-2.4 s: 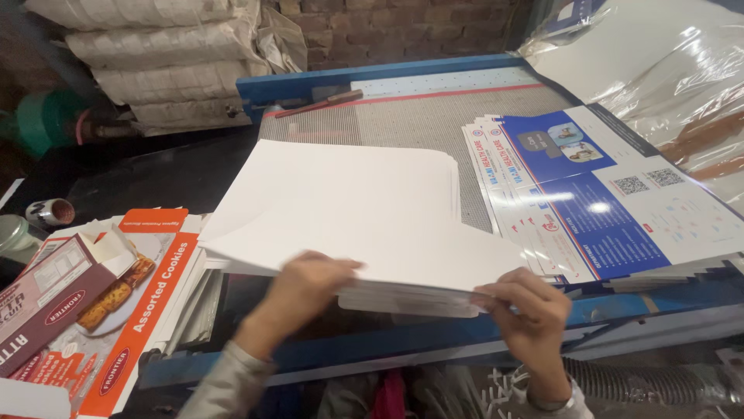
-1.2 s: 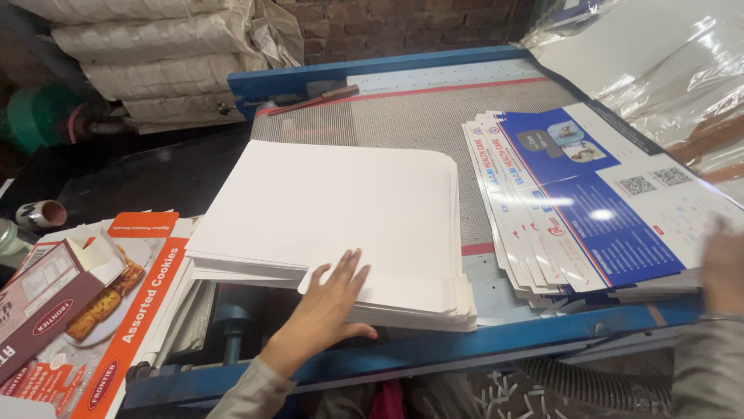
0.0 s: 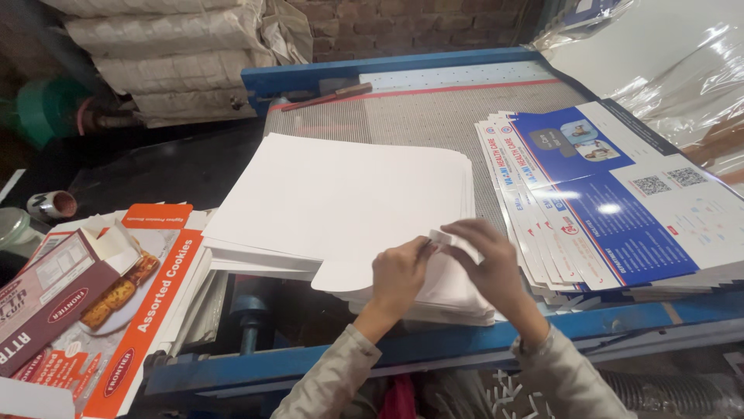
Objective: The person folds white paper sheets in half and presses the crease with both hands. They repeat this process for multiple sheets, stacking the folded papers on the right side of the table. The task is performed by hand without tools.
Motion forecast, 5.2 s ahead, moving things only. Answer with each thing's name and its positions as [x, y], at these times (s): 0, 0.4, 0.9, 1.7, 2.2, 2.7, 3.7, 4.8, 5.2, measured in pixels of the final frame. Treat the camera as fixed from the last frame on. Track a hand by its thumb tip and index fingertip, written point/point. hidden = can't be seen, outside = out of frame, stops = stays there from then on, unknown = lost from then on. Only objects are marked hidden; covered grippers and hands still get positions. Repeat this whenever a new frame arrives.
white folder sheet with blue printed side: [346, 206] [357, 195] [355, 189] [349, 184] [353, 183] [354, 185] [340, 193] [353, 162] [359, 147]
left hand: [433, 246]/[430, 246] [425, 256]/[418, 240] [424, 257]/[414, 261] [414, 275]/[415, 266] [413, 279]/[414, 277] [415, 273]/[415, 269] [433, 255]/[425, 256] [378, 216]/[377, 198] [374, 224]/[377, 199]
right hand: [445, 249]/[446, 227] [426, 257]/[423, 247] [430, 267]/[435, 264] [425, 272]/[422, 263] [424, 274]/[424, 268] [422, 271]/[421, 263] [446, 261]/[450, 254] [464, 235]/[470, 239] [381, 262]/[369, 223]

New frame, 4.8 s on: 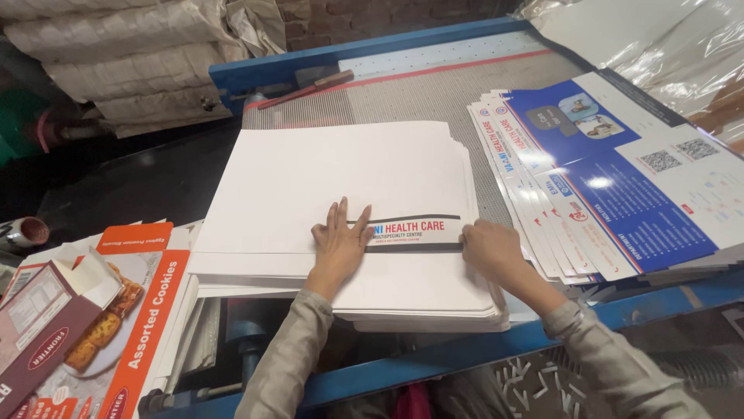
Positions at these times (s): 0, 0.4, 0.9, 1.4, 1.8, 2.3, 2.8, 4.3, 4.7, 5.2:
white folder sheet with blue printed side: [337, 190] [340, 183] [342, 180] [359, 172] [352, 192] [375, 226] [392, 244] [384, 250] [375, 277] [485, 104]
left hand: [371, 228]/[369, 208] [369, 237]/[368, 210] [368, 234]/[369, 211] [429, 223]/[424, 191] [411, 239]/[410, 214] [434, 336]/[419, 277] [438, 303]/[436, 296] [415, 336]/[419, 325] [331, 304]/[341, 296] [323, 327]/[245, 299]
right hand: [464, 239]/[471, 242] [380, 280]/[363, 239] [401, 230]/[392, 193] [407, 228]/[408, 182] [444, 288]/[432, 259] [443, 358]/[432, 316] [441, 291]/[446, 293] [460, 326]/[465, 324] [479, 338]/[485, 326] [708, 121]/outside

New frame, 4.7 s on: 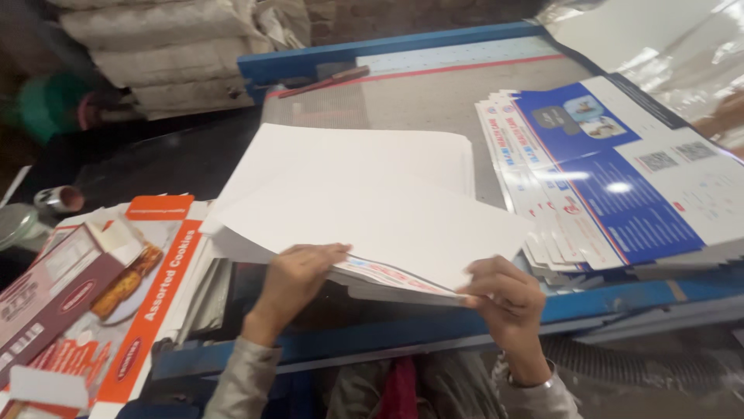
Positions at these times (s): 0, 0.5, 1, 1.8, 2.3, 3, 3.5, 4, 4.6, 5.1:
white folder sheet with blue printed side: [366, 227] [485, 98] [635, 178] [632, 183] [622, 177] stops
white folder sheet with blue printed side: [355, 163] [355, 163] [355, 163] [355, 163] [355, 163] [361, 194] [352, 195] [349, 193] [348, 183] [345, 185]
left hand: [330, 262]/[340, 255] [320, 271]/[257, 233] [304, 287]/[273, 256] [429, 322]/[416, 260] [439, 325]/[415, 264] [430, 267]/[415, 267] [464, 249]/[456, 246] [445, 268]/[441, 262] [442, 269]/[440, 266] [439, 271]/[435, 270]
right hand: [455, 298]/[462, 288] [698, 127]/[738, 108] outside [682, 214]/[722, 203] [592, 239]/[580, 210] [458, 264]/[453, 259] [462, 241]/[464, 233] [451, 262]/[448, 249] [444, 264]/[439, 255] [445, 269]/[442, 255]

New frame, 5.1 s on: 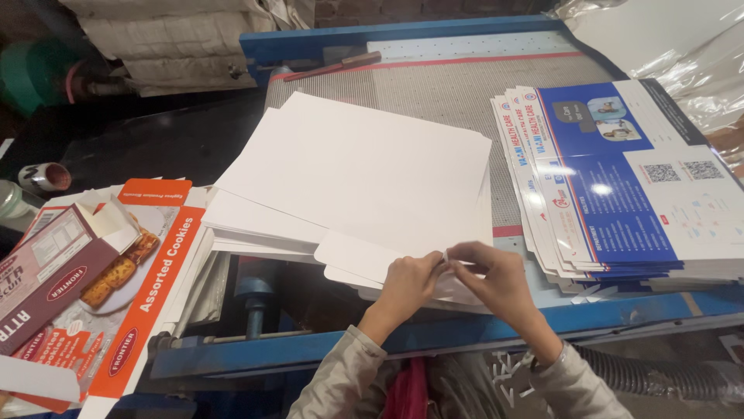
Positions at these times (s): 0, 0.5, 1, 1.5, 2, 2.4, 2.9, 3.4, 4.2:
white folder sheet with blue printed side: [363, 177] [363, 174] [352, 176] [368, 173] [354, 166] [350, 161] [354, 168] [348, 160] [361, 169]
left hand: [447, 264]/[442, 263] [443, 264]/[441, 259] [446, 262]/[440, 258] [466, 235]/[456, 235] [374, 211]/[357, 202] [374, 204]/[375, 183] [371, 214]/[375, 196] [419, 215]/[415, 184] [416, 203]/[409, 178]
right hand: [455, 263]/[452, 249] [450, 258]/[456, 249] [624, 369]/[629, 365] [472, 251]/[477, 235] [472, 228]/[477, 228] [469, 224]/[482, 229] [374, 239]/[364, 199] [432, 204]/[426, 157] [447, 203]/[449, 163]

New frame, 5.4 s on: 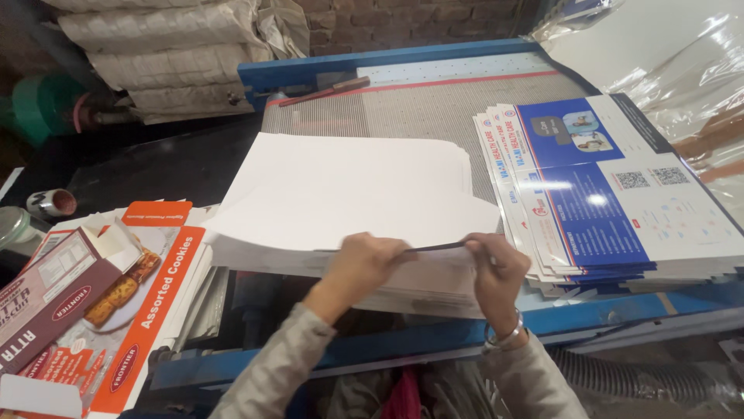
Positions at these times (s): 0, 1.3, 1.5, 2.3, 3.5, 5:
white folder sheet with blue printed side: [352, 204] [616, 186] [610, 178] stops
white folder sheet with blue printed side: [360, 151] [360, 151] [360, 151] [358, 195] [333, 169] [318, 176]
left hand: [411, 259]/[408, 256] [408, 310]/[397, 264] [409, 312]/[396, 264] [431, 309]/[403, 277] [447, 235]/[444, 218] [445, 217]/[436, 219]
right hand: [471, 239]/[469, 237] [732, 245]/outside [696, 217]/[714, 194] [459, 266]/[457, 266] [455, 222]/[454, 213] [464, 238]/[463, 228]

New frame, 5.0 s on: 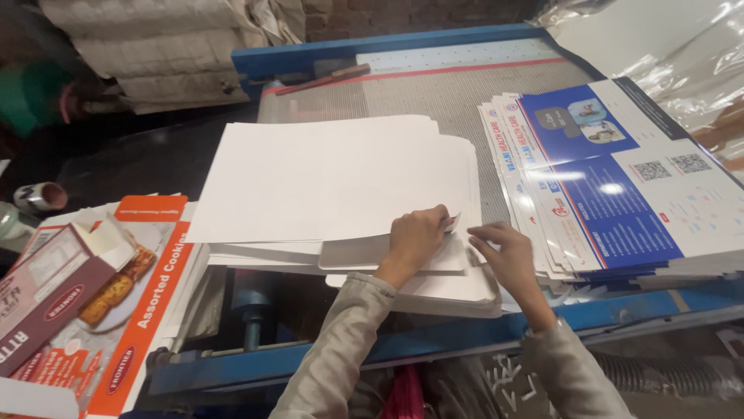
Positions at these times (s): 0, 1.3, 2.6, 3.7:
left hand: [453, 219]/[443, 221] [386, 232]/[380, 193] [420, 220]/[418, 191] [371, 258]/[352, 227]
right hand: [472, 240]/[471, 230] [346, 260]/[331, 222] [394, 206]/[391, 162] [439, 248]/[442, 246]

